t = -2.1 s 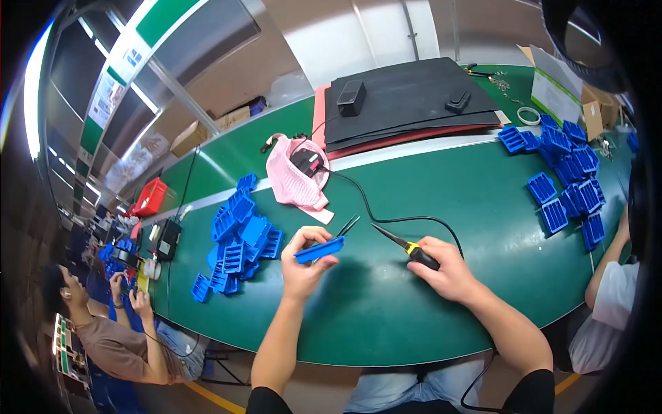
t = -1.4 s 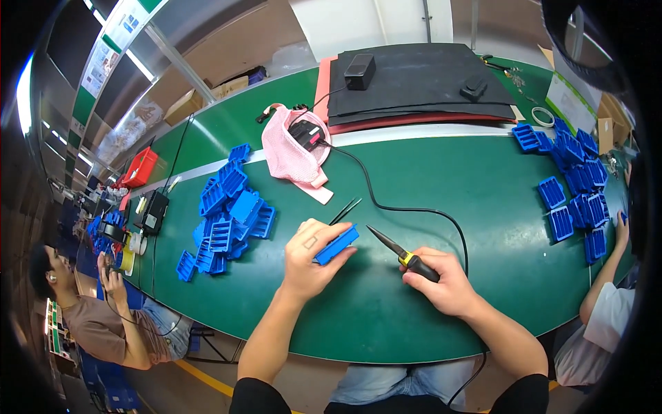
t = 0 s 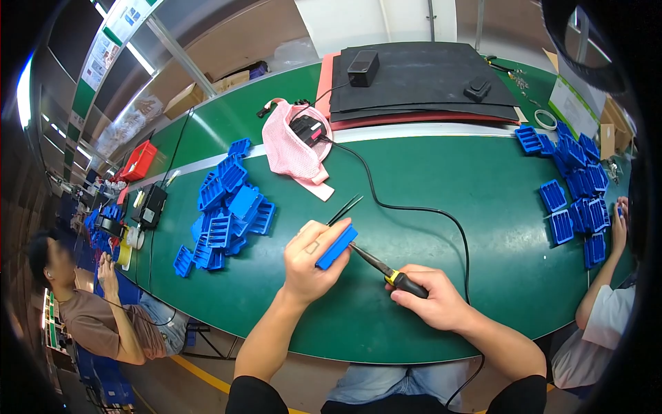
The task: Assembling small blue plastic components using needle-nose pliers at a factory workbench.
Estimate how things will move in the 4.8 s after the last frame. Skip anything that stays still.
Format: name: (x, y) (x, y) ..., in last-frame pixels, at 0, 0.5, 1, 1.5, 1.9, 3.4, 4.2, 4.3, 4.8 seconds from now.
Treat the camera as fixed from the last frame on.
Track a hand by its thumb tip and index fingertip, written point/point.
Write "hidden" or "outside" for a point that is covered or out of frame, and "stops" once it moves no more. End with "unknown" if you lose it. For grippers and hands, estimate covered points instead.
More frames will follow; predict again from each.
yellow and black needle-nose pliers: (394, 277) (393, 279) (393, 283) (387, 288) (387, 289) (404, 266) (389, 283) stops
blue plastic battery holder: (337, 247) (336, 249) (331, 250) (337, 246) (339, 247) (324, 224) (325, 240) (323, 240) (330, 251)
left hand: (346, 246)/(349, 222) (345, 248)/(346, 223) (348, 247)/(346, 223) (349, 242)/(346, 218) (350, 243)/(347, 219) (315, 239)/(325, 226) (338, 241)/(331, 224) (340, 242)/(330, 219) (340, 249)/(345, 227)
right hand: (395, 298)/(394, 291) (393, 297)/(402, 296) (393, 306)/(398, 303) (391, 308)/(386, 304) (389, 310)/(387, 303) (403, 285)/(398, 286) (391, 304)/(388, 298) stops

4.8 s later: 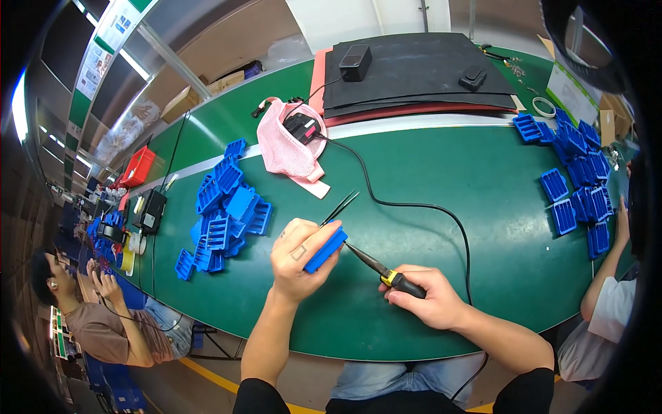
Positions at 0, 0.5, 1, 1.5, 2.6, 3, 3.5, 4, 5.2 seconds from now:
yellow and black needle-nose pliers: (390, 277) (393, 275) (390, 278) (390, 278) (386, 287) (385, 292) (378, 297) (378, 295) (380, 302)
left hand: (336, 247)/(339, 225) (335, 246)/(338, 226) (334, 248)/(340, 225) (337, 248)/(342, 227) (341, 245)/(344, 224) (344, 244)/(341, 225) (339, 237)/(332, 217) (345, 241)/(343, 220) (354, 251)/(342, 226)
right hand: (391, 299)/(388, 291) (393, 293)/(396, 294) (392, 295)/(387, 291) (391, 298)/(396, 302) (391, 306)/(393, 308) (385, 311)/(393, 314) (384, 315)/(382, 308) (382, 314)/(383, 306) (383, 322)/(389, 317)

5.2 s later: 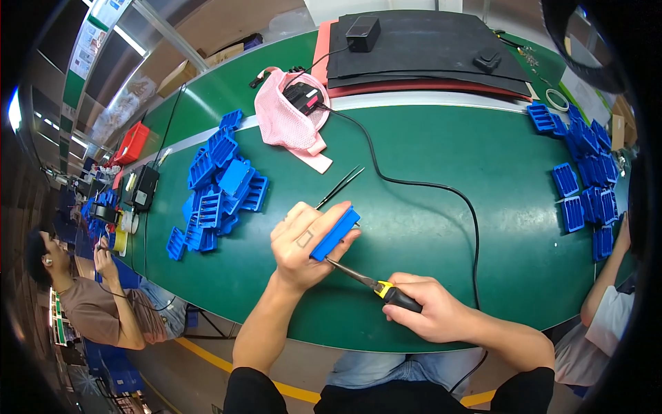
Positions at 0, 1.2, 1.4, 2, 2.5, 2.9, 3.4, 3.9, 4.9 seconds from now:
yellow and black needle-nose pliers: (384, 290) (405, 250) stops
blue plastic battery holder: (335, 234) (383, 366) (398, 404) (390, 373) (395, 370) (396, 370) (397, 369) (395, 368) (402, 370)
left hand: (358, 232)/(346, 204) (349, 387)/(349, 394) outside (385, 386)/(378, 359) (386, 370)/(377, 353) (385, 378)/(383, 355) (387, 369)/(388, 353) (380, 386)/(391, 357) (388, 377)/(396, 356)
right hand: (386, 312)/(392, 306) (458, 389)/(439, 386) (442, 390)/(399, 383) (406, 379)/(411, 364) (388, 385)/(400, 355) (392, 383)/(401, 355) (391, 382)/(399, 354) (391, 377)/(392, 359) (402, 372)/(401, 357)

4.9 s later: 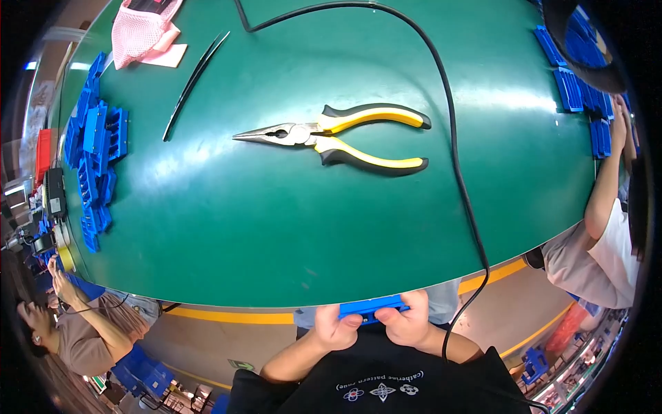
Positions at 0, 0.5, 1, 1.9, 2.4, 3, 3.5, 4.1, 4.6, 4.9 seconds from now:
blue plastic battery holder: (372, 308) (370, 310) (373, 321) (369, 300) (360, 304) (355, 308) (356, 308) (374, 310) stops
left hand: (357, 322)/(361, 285) (355, 328)/(365, 293) (359, 324)/(369, 299) (374, 306)/(360, 276) (361, 319)/(336, 278) (354, 310)/(347, 288) (359, 326)/(352, 289) (356, 322)/(375, 290) (358, 314)/(371, 289) (357, 312)/(369, 285)
right hand: (372, 318)/(368, 290) (371, 321)/(369, 300) (380, 321)/(373, 312) (387, 342)/(387, 264) (362, 320)/(363, 279) (355, 327)/(358, 290) (361, 323)/(354, 299) (378, 310)/(365, 300) (374, 307)/(367, 294) (373, 309)/(368, 292)

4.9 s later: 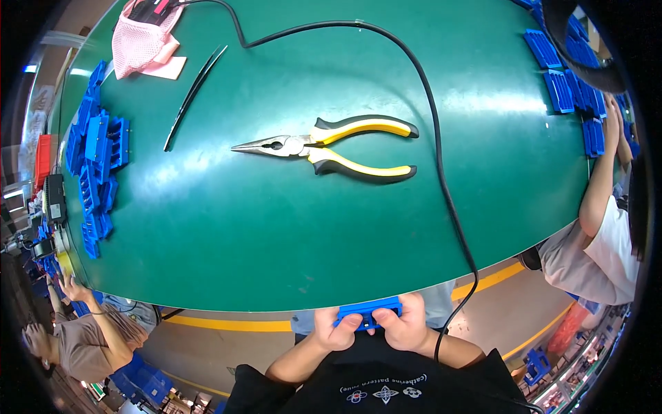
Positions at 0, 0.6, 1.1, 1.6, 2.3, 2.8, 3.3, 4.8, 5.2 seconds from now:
yellow and black needle-nose pliers: (314, 147) (314, 147) (314, 147) (314, 147) (314, 147) (314, 147) (314, 147) (282, 93) (321, 57)
blue plastic battery holder: (368, 313) (365, 308) (369, 312) (371, 313) (371, 314) (106, 293) (77, 228) stops
blue plastic battery holder: hidden hidden hidden hidden (571, 151) (571, 151) (571, 151) (542, 172) (160, 134)
left hand: (353, 317)/(364, 290) (353, 329)/(366, 307) (356, 330)/(369, 310) (355, 325)/(371, 308) (366, 310)/(377, 292) (106, 284)/(109, 277) (98, 272)/(95, 262) (522, 183)/(553, 154) (192, 123)/(169, 95)
right hand: (369, 314)/(364, 298) (375, 330)/(367, 313) (376, 325)/(363, 310) (380, 321)/(365, 315) (395, 305)/(376, 295) (526, 260)/(524, 272) (411, 287)/(423, 278) (304, 109)/(313, 84) (332, 90)/(343, 70)

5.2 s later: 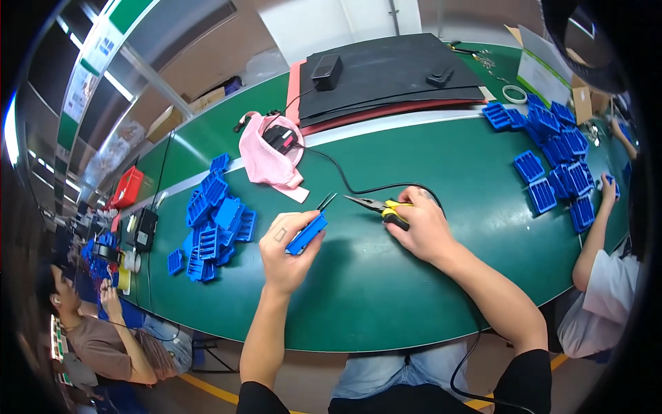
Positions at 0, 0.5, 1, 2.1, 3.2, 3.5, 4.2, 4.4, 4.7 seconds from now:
yellow and black needle-nose pliers: (387, 209) (375, 264) (371, 266) (367, 267) (363, 275) (364, 276) (375, 267) (379, 255) (376, 257)
left hand: (322, 234)/(316, 217) (321, 236)/(312, 215) (322, 238)/(314, 219) (324, 240)/(319, 222) (329, 239)/(320, 218) (329, 240)/(322, 219) (310, 242)/(310, 226) (305, 245)/(309, 234) (307, 242)/(302, 224)
right hand: (391, 227)/(398, 216) (380, 280)/(387, 280) (377, 284)/(373, 281) (370, 284)/(375, 289) (371, 292)/(373, 288) (369, 293)/(379, 291) (379, 281)/(375, 287) (381, 267)/(375, 275) (379, 271)/(371, 274)

